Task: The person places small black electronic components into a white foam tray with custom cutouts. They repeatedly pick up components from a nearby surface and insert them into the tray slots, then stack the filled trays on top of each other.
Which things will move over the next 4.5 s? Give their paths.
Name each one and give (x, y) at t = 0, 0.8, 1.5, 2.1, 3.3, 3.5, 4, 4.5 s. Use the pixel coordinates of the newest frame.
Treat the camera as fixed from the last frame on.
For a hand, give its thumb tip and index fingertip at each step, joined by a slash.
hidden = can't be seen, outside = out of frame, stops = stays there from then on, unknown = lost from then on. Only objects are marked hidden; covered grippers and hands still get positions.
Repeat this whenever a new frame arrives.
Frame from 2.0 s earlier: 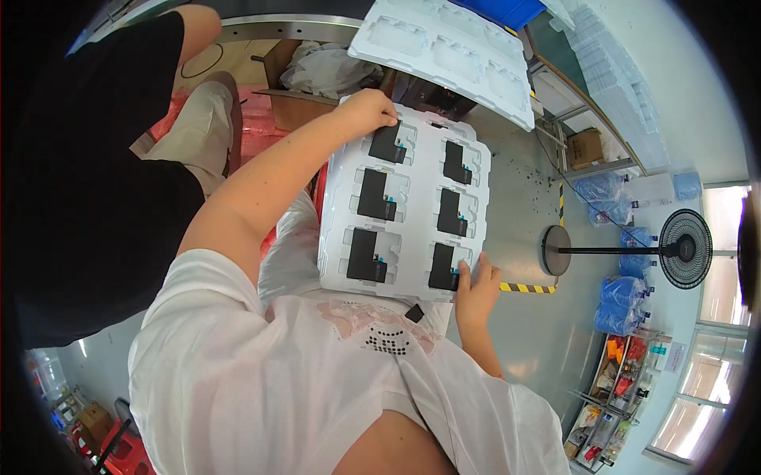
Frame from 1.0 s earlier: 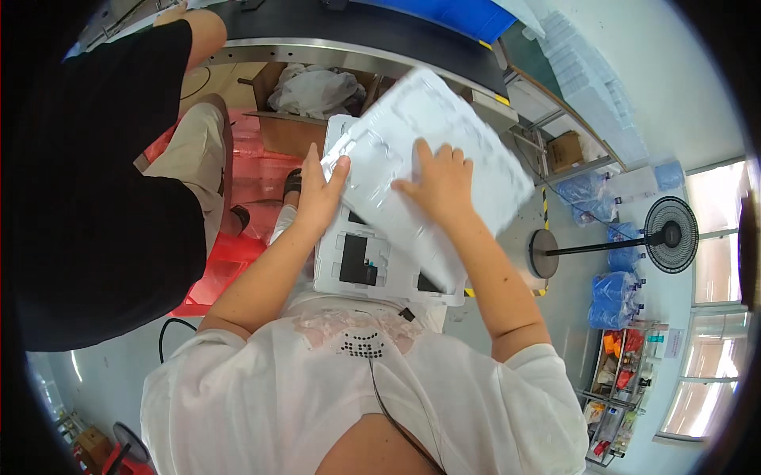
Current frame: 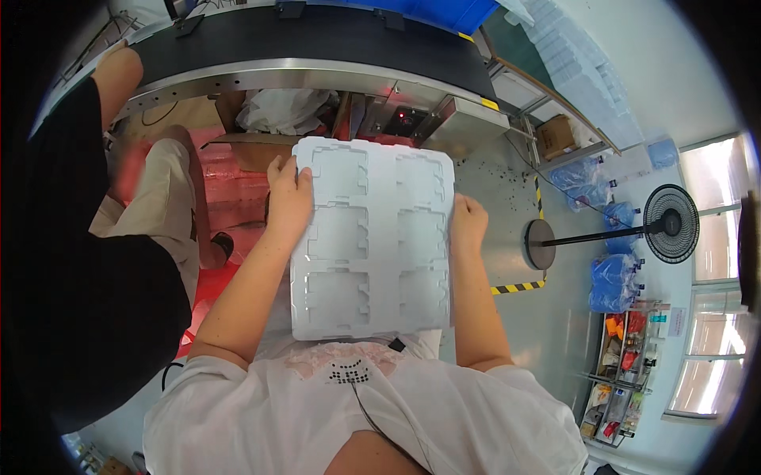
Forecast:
black component with blue tab: (390, 19) (342, 32) (330, 168) (333, 175) stops
black component with blue tab: hidden (454, 36) (417, 167) (409, 178) stops
black component with blue tab: hidden hidden hidden hidden (319, 188) (321, 225) (322, 244) (329, 229)
black component with blue tab: hidden hidden hidden (401, 24) (428, 204) (417, 228) (415, 239) (419, 228)
left hand: (306, 171)/(295, 157) (388, 22)/(363, 12) (329, 148)/(329, 142) (307, 175)/(286, 150) (323, 155)/(332, 151) (328, 213)/(328, 195) (323, 244)/(323, 214) (298, 215)/(284, 191)
right hand: (459, 196)/(456, 200) (462, 39)/(478, 46) (413, 159)/(406, 145) (440, 196)/(440, 190) (434, 200)/(425, 181) (419, 219)/(419, 196) (426, 217)/(429, 193) (452, 222)/(454, 214)

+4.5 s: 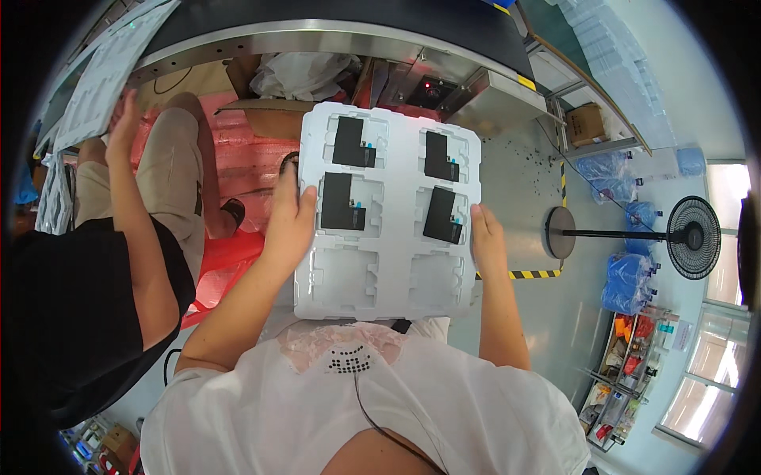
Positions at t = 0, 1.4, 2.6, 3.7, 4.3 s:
white six-slot tray: (109, 69) (109, 69) (109, 69) (394, 214) (366, 202)
black component with blue tab: (442, 216) (442, 216) (432, 203) hidden hidden
black component with blue tab: hidden (324, 238) (341, 262) hidden hidden
black component with blue tab: hidden (457, 243) (430, 263) hidden hidden
left hand: (308, 187)/(293, 160) (335, 214)/(337, 203) (365, 111)/(354, 114) (299, 162)/(294, 157) (264, 150)/(275, 150)
right hand: (477, 203)/(479, 195) (467, 240)/(460, 217) (427, 187)/(452, 188) (490, 205)/(478, 206) (444, 301)/(455, 282)

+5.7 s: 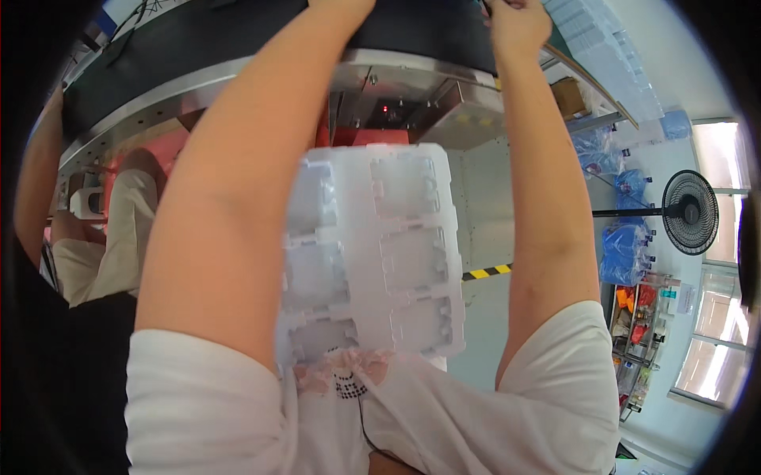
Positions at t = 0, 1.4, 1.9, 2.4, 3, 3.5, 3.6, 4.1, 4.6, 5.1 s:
black component with blue tab: (487, 8) (403, 190) stops
black component with blue tab: hidden hidden (313, 118) (314, 272) (308, 277) stops
black component with blue tab: hidden hidden (439, 201) (411, 256) stops
black component with blue tab: hidden hidden hidden hidden hidden hidden (146, 53) (308, 322) (324, 328) (322, 325)
black component with blue tab: hidden hidden hidden hidden hidden outside outside (445, 257) (413, 308) (414, 305)
left hand: outside outside (288, 90)/(276, 85) (320, 270)/(312, 235) (176, 74)/(158, 62) (166, 18)/(153, 26) (173, 11)/(167, 13) (296, 298)/(290, 275) (318, 316)/(304, 296) (317, 309)/(296, 284)
right hand: outside outside (460, 181)/(453, 146) (417, 296)/(420, 274) outside outside outside (467, 252)/(461, 221) (417, 319)/(418, 303) (396, 344)/(408, 313)

